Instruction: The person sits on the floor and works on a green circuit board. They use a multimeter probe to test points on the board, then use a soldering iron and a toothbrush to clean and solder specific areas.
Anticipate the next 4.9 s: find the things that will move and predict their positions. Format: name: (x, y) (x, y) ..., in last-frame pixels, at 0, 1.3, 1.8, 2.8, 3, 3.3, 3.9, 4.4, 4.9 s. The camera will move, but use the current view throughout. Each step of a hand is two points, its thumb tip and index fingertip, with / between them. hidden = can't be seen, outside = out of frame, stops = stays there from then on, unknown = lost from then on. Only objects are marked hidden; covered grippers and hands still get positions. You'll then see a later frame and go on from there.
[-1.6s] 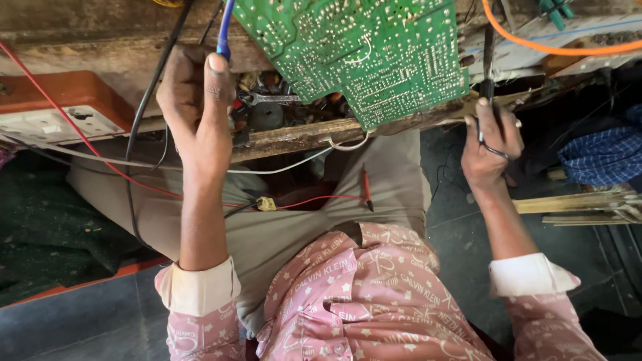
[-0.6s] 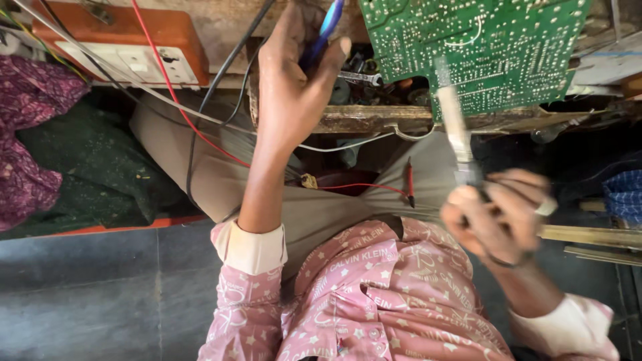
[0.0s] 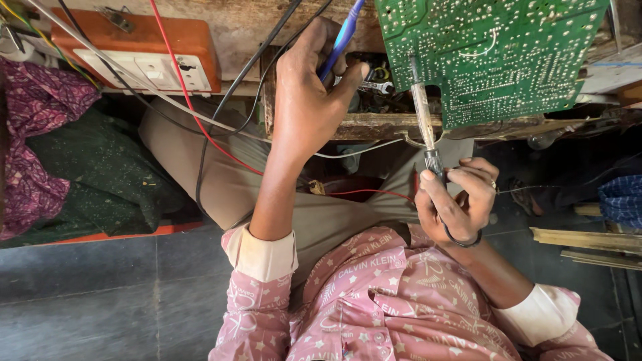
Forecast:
blue toothbrush: (349, 25) (350, 27) (365, 26) (384, 42) (388, 49) (384, 48) (330, 77) (325, 77) (364, 55)
soldering iron with black handle: (429, 145) (441, 147) (491, 132) (536, 82) (538, 79) (533, 82) (579, 94) (528, 94) (523, 89)
left hand: (365, 68)/(337, 51) (368, 69)/(338, 51) (358, 39)/(349, 49) (370, 48)/(353, 55) (371, 50)/(355, 53) (369, 51)/(355, 45) (311, 79)/(295, 77) (310, 82)/(294, 78) (347, 64)/(327, 63)
right hand: (426, 179)/(424, 176) (438, 184)/(452, 171) (524, 168)/(528, 141) (608, 106)/(557, 118) (607, 94)/(564, 112) (600, 98)/(561, 113) (641, 119)/(607, 119) (599, 116)/(556, 118) (591, 113)/(541, 128)

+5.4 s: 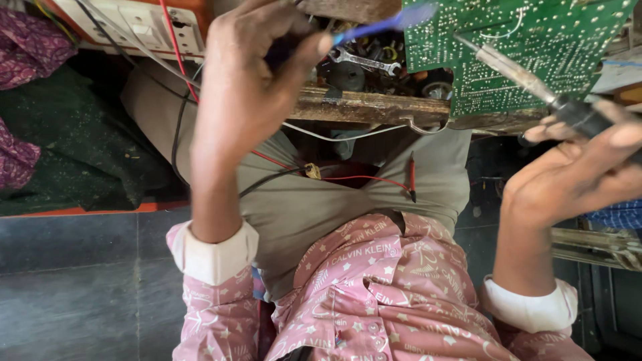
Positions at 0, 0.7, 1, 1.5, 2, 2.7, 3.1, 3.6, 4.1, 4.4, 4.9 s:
blue toothbrush: (343, 37) outside outside outside outside outside outside (359, 3) (385, 15) (403, 29) (390, 19)
soldering iron with black handle: (554, 101) (542, 80) (541, 76) (541, 103) (488, 124) (507, 114) (483, 121) (510, 107) (503, 110) stops
left hand: (326, 41)/(303, 43) (347, 4)/(335, 14) (347, 6)/(341, 8) (348, 2)/(341, 9) (348, 2)/(340, 12) (349, 7)/(343, 5) (348, 12)/(343, 8) (350, 12)/(341, 12) (373, 23)/(355, 24) (375, 37)/(371, 16) (365, 28)/(356, 13)
right hand: (622, 143)/(593, 119) (618, 105)/(556, 103) (614, 101)/(551, 108) (600, 140)/(581, 116) (498, 158)/(528, 141) (545, 153)/(555, 122) (497, 160)/(526, 135) (557, 139)/(554, 119) (550, 146)/(544, 125) (552, 146)/(546, 125) (555, 145)/(551, 124)

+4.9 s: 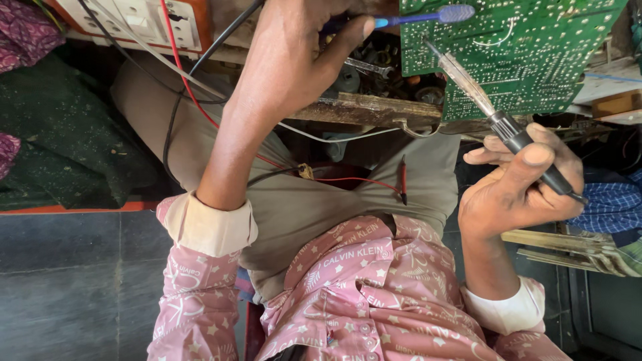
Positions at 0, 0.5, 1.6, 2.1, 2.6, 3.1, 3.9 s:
blue toothbrush: (387, 22) (360, 46) (359, 1) (366, 3) (373, 8) stops
soldering iron with black handle: (494, 116) (537, 127) hidden (441, 145) (434, 138) (404, 139) (412, 142)
left hand: (363, 29)/(354, 14) (339, 53)/(328, 38) (343, 9)/(333, 27) (346, 14)/(334, 26) (359, 17)/(351, 32) (360, 19)/(351, 35) (361, 22)/(351, 37)
right hand: (542, 149)/(538, 130) (607, 159)/(575, 150) outside/(633, 135) (436, 181)/(460, 169) (425, 172)/(446, 161) (387, 173)/(399, 159) (396, 170)/(401, 161)

